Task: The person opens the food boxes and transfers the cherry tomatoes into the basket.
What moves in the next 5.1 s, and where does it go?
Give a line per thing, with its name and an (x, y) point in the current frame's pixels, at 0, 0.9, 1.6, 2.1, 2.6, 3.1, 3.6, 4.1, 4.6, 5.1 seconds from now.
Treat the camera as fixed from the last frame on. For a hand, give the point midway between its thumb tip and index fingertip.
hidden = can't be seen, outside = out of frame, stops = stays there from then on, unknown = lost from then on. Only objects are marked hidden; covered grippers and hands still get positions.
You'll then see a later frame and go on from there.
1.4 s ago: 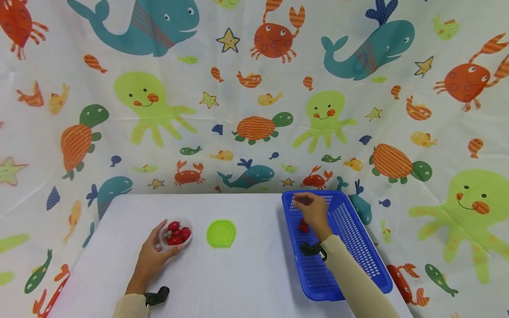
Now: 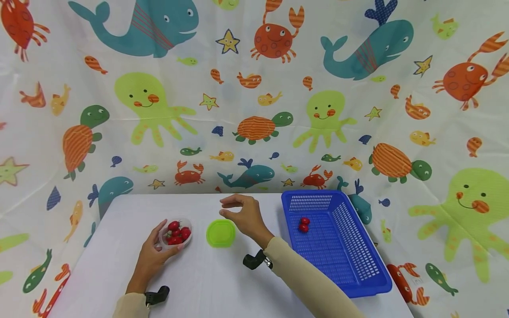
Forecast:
red cherry tomato: (173, 225) (173, 225) (173, 225) (173, 225) (170, 228) (170, 229) (174, 223) (186, 207) (209, 192) (233, 186)
right hand: (215, 207) (186, 217) (172, 225) (165, 226) (160, 229) (160, 229) (166, 222) (180, 205) (205, 191) (230, 186)

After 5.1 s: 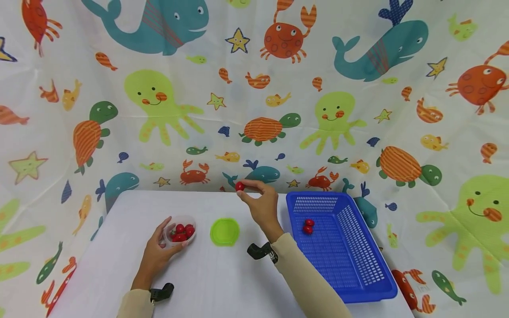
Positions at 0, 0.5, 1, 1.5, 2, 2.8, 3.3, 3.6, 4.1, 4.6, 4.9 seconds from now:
red cherry tomato: (239, 186) (268, 190) (293, 197) (305, 204) (314, 212) (316, 222) (316, 227) stops
right hand: (236, 186) (264, 189) (290, 197) (303, 204) (311, 213) (314, 223) (314, 223) (313, 214) (289, 203) (259, 200) (238, 199)

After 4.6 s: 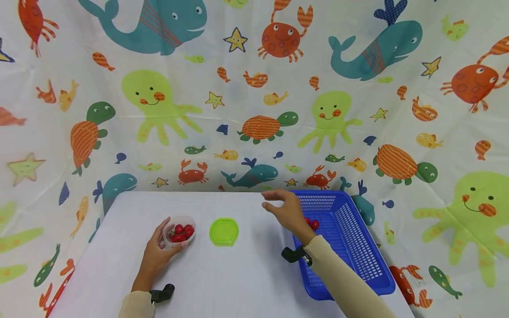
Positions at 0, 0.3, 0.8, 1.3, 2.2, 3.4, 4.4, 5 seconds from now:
right hand: (258, 199) (237, 198) (214, 205) (195, 212) (175, 225) (165, 235) stops

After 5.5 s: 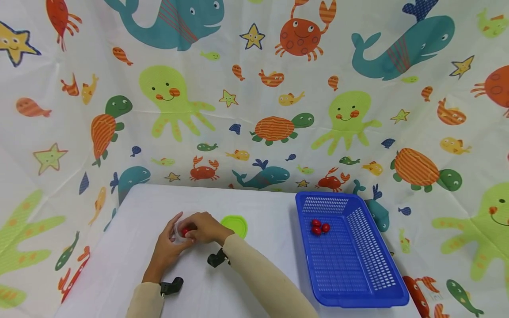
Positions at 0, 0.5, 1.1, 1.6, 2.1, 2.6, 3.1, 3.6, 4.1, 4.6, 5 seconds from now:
red cherry tomato: (185, 231) (191, 224) (208, 215) (222, 212) (238, 212) (255, 211) (279, 207) (299, 209) (315, 211) (325, 213) (333, 215)
right hand: (176, 235) (182, 226) (200, 215) (216, 211) (232, 211) (250, 209) (277, 204) (297, 206) (314, 209) (322, 213) (329, 216)

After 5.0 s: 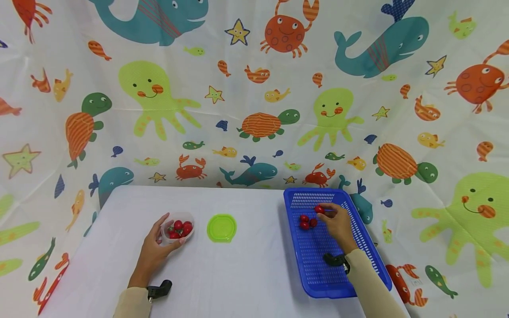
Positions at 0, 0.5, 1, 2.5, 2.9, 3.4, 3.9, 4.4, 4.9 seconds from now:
right hand: (315, 211) (318, 215) (317, 217) (280, 194) (250, 194) (224, 198) (199, 203) (177, 211) (171, 219)

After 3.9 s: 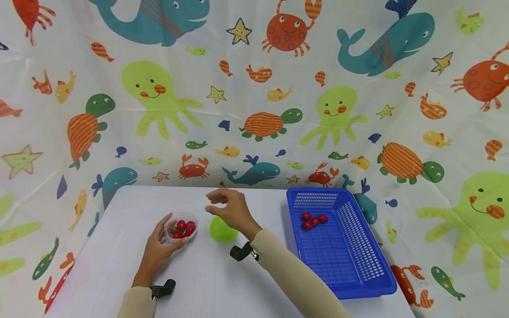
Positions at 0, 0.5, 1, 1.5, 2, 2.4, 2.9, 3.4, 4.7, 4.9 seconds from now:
red cherry tomato: (181, 224) (181, 224) (181, 224) (181, 224) (180, 225) (181, 226) (180, 226) hidden (188, 213) (194, 208)
right hand: (201, 203) (180, 211) (174, 219) (170, 225) (166, 230) (164, 232) (163, 232) (163, 233) (181, 213) (189, 207)

